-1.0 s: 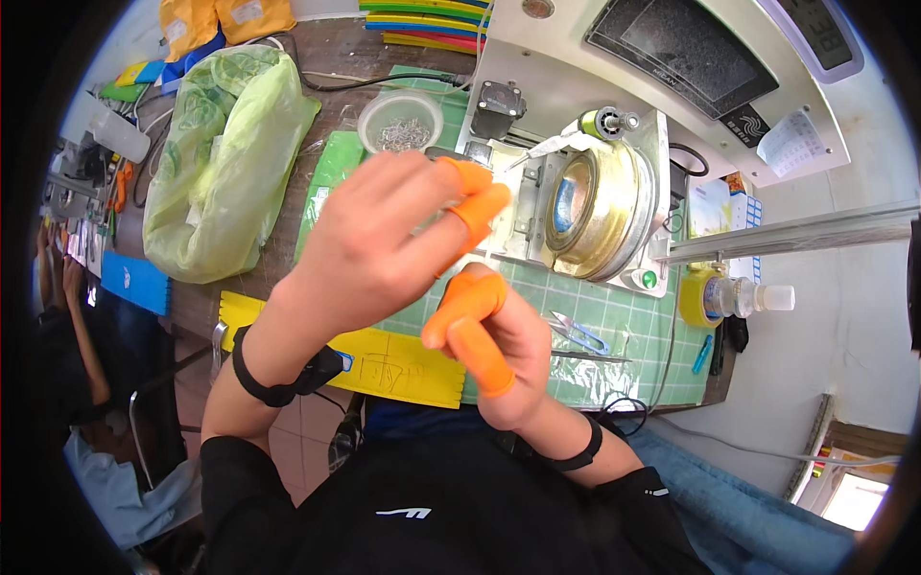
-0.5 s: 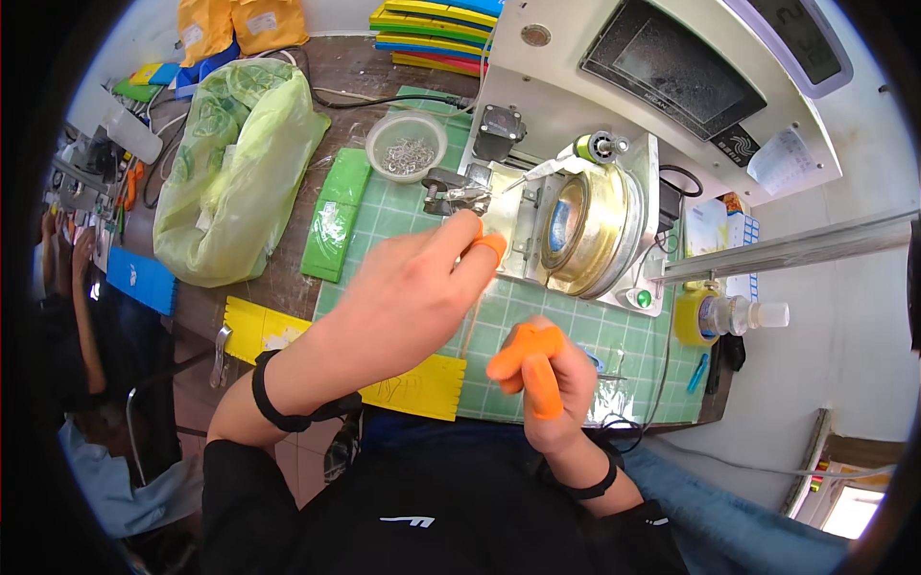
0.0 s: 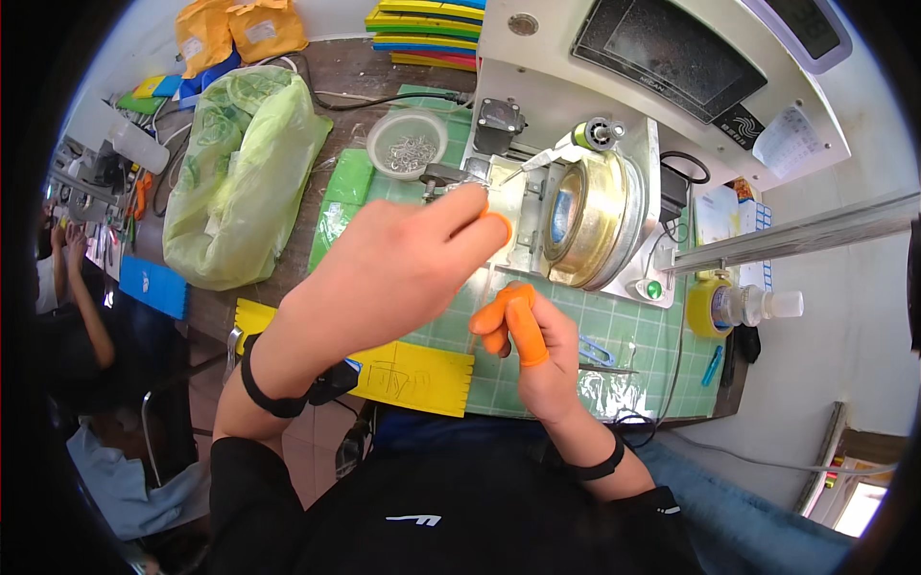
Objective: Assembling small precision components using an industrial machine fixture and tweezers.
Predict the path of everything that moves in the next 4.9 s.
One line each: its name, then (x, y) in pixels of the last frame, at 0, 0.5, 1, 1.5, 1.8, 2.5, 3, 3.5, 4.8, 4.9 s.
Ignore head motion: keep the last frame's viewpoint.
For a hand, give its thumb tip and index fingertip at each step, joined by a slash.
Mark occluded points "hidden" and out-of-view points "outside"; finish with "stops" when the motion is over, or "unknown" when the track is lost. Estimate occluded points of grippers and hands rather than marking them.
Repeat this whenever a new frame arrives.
left hand: (472, 260)/(480, 242) (393, 214)/(413, 182) (364, 191)/(374, 179) (368, 166)/(386, 164) (371, 140)/(407, 117) (394, 224)/(416, 212) (481, 218)/(481, 200) (484, 233)/(494, 211) (426, 202)/(427, 189) (426, 199)/(427, 186)
right hand: (512, 305)/(480, 327) (500, 274)/(471, 270) (651, 307)/(668, 286) (701, 275)/(726, 267) (708, 281)/(723, 272) (726, 291)/(732, 283) (738, 325)/(749, 310) (633, 262)/(643, 250) (705, 264)/(741, 259) (707, 263)/(741, 259)

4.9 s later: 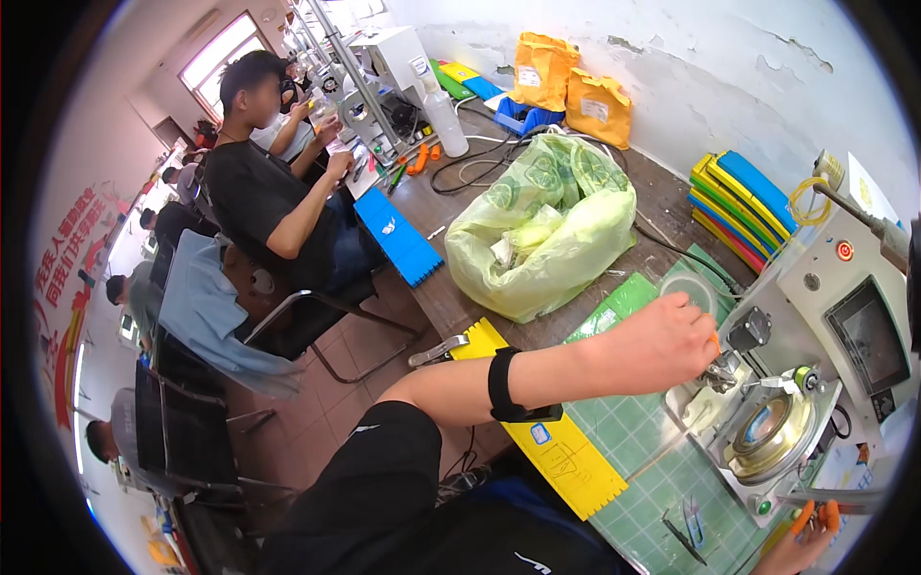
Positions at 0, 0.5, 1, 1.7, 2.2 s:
left hand: (685, 354)/(691, 346) (685, 345)/(696, 337) (680, 350)/(688, 339) (680, 354)/(697, 345) (667, 345)/(677, 340)
right hand: (809, 498)/(831, 505) (803, 541)/(818, 529) (806, 517)/(811, 516) (796, 541)/(804, 534) (791, 537)/(803, 521)

